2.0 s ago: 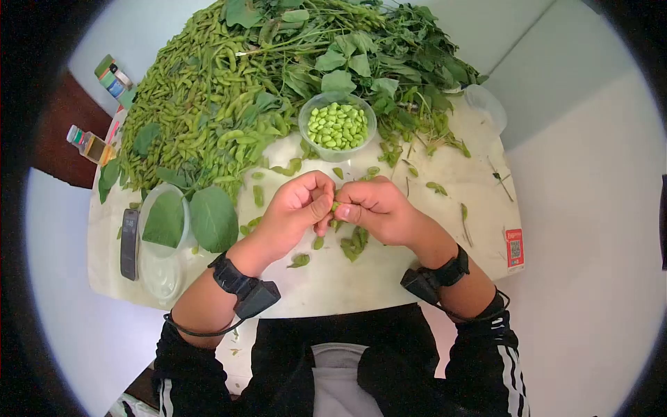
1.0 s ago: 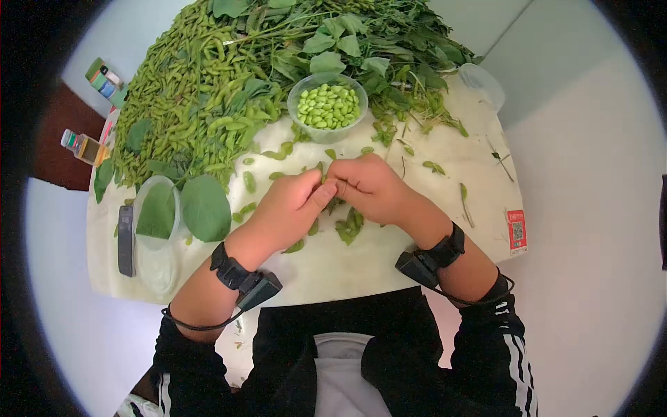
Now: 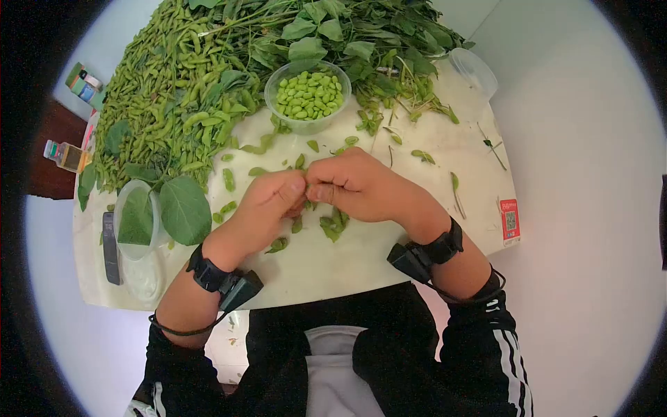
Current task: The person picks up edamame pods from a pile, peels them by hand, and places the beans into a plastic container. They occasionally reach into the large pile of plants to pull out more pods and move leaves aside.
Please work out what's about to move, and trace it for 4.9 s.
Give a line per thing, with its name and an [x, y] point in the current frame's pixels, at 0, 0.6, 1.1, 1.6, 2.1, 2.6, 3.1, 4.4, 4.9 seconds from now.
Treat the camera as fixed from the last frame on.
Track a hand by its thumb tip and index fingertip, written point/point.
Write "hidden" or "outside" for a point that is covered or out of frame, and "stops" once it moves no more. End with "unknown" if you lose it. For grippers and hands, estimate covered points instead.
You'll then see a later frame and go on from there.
green edamame pod: hidden hidden [356, 166] [338, 136] [391, 97] [384, 99] [382, 97] [456, 77] [409, 76]
left hand: [309, 189]/[310, 205] [305, 170]/[318, 181] [289, 154]/[311, 155] [274, 116]/[288, 104] [321, 84]/[309, 78] [315, 72]/[319, 69] [316, 76]/[312, 80] [404, 65]/[396, 55] [358, 138]/[362, 134]
right hand: [311, 197]/[319, 193] [354, 120]/[352, 134] [341, 149]/[354, 150] [338, 153]/[356, 143] [389, 114]/[408, 111] [382, 110]/[395, 113] [381, 110]/[393, 112] [447, 88]/[461, 92] [422, 84]/[415, 80]

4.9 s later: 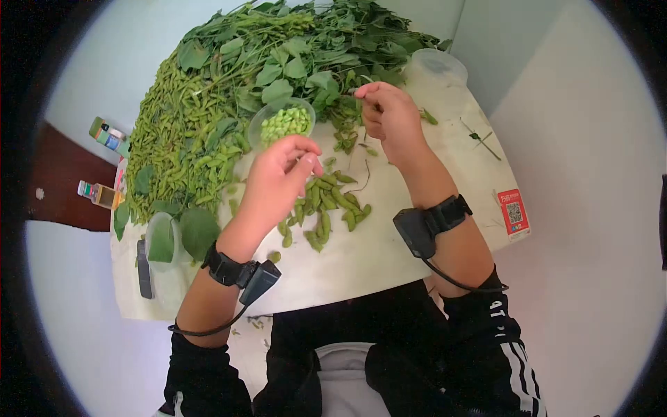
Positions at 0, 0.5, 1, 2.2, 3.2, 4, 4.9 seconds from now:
green edamame pod: [353, 92] [303, 177] [300, 146] hidden hidden [306, 134] [297, 136]
left hand: [313, 158]/[318, 154] [294, 162]/[303, 162] [280, 164]/[283, 168] [310, 124]/[321, 121] [297, 149]/[291, 112] [294, 138]/[289, 119] [292, 139]/[274, 115]
right hand: [367, 96]/[361, 93] [302, 189]/[303, 166] [295, 159]/[294, 141] [317, 138]/[324, 144] [308, 158]/[301, 150] [326, 118]/[324, 121] [305, 140]/[307, 142]

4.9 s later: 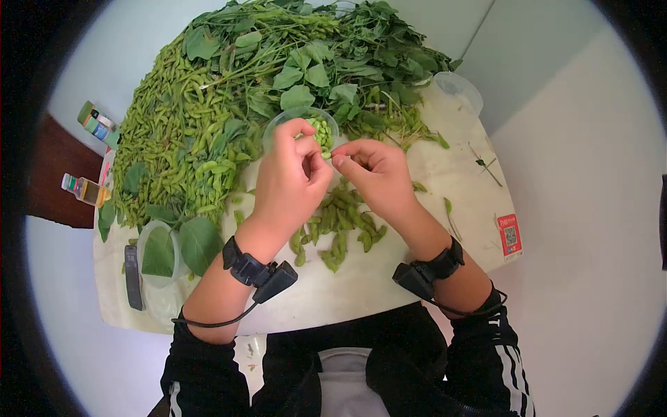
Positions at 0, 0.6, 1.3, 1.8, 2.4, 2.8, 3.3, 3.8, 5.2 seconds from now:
green edamame pod: hidden hidden hidden hidden hidden hidden hidden [313, 223] [317, 201]
left hand: [321, 158]/[307, 130] [330, 164]/[311, 141] [252, 181]/[258, 181] [252, 174]/[253, 161] [311, 210]/[313, 209] [306, 229]/[308, 213] [302, 209]/[304, 190] [299, 206]/[299, 197] [302, 199]/[305, 182]
right hand: [336, 160]/[335, 161] [336, 166]/[331, 165] [361, 135]/[357, 119] [393, 131]/[384, 104] [340, 178]/[331, 155] [345, 178]/[336, 168] [323, 216]/[316, 191] [327, 229]/[324, 214] [308, 215]/[320, 210]

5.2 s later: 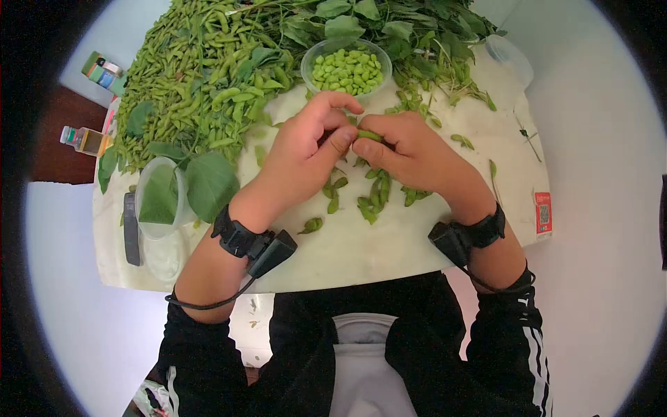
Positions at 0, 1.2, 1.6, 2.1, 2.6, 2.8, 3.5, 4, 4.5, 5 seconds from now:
green edamame pod: [368, 136] [349, 152] [353, 127] [361, 130] [361, 130] [358, 126] [365, 133] [361, 133] [357, 134] [354, 118]
left hand: [350, 130]/[355, 111] [348, 138]/[353, 144] [343, 109]/[348, 118] [350, 125]/[356, 132] [347, 115]/[359, 130] [348, 119]/[356, 135] [365, 157]/[349, 141] [360, 126]/[358, 164] [350, 118]/[359, 142] [331, 105]/[346, 115]
right hand: [356, 150]/[368, 148] [367, 154]/[364, 142] [363, 135]/[373, 130] [372, 137]/[379, 137] [366, 146]/[381, 154] [364, 137]/[375, 153] [370, 129]/[379, 153] [360, 144]/[360, 156] [365, 134]/[369, 152] [369, 119]/[367, 137]

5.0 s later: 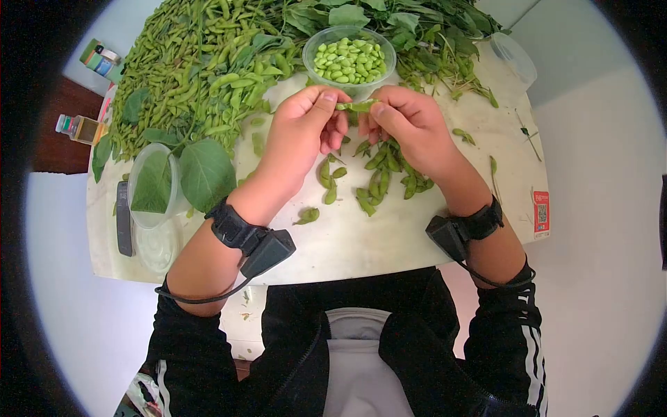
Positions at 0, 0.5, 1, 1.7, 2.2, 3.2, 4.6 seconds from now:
green edamame pod: [356, 106] [352, 115] [358, 123] [399, 82] [392, 86] hidden hidden
green edamame pod: hidden hidden hidden hidden hidden [417, 76] [434, 56]
left hand: [334, 93]/[348, 103] [346, 97]/[348, 97] [353, 107]/[358, 116] [350, 168]/[356, 165] [362, 197]/[368, 187] [395, 45]/[393, 41] [449, 66]/[431, 10]
right hand: [372, 108]/[369, 126] [363, 114]/[356, 117] [361, 120]/[359, 120] [404, 84]/[405, 85] [400, 87]/[401, 88] [429, 97]/[417, 67] [460, 79]/[464, 73]

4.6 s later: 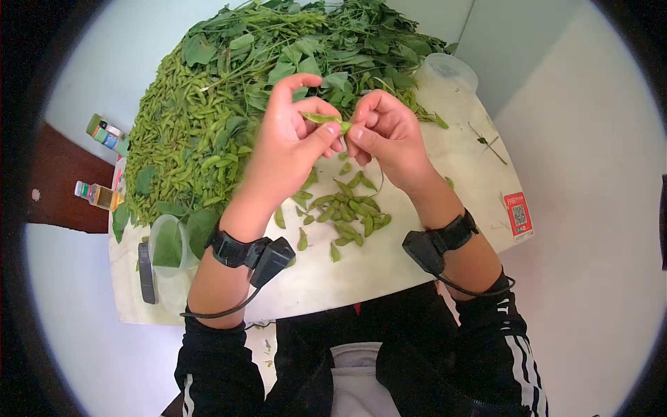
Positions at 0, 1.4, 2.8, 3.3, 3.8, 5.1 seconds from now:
green edamame pod: [328, 121] [320, 126] [449, 76] hidden hidden hidden
left hand: [340, 125]/[321, 81] [331, 132]/[316, 109] [339, 159]/[350, 141] [326, 202]/[344, 171] [307, 267]/[310, 260] [299, 181]/[301, 171]
right hand: [353, 132]/[360, 123] [346, 119]/[340, 126] [441, 77]/[437, 61] [400, 123]/[392, 94] [366, 232]/[360, 210] [309, 200]/[307, 180]

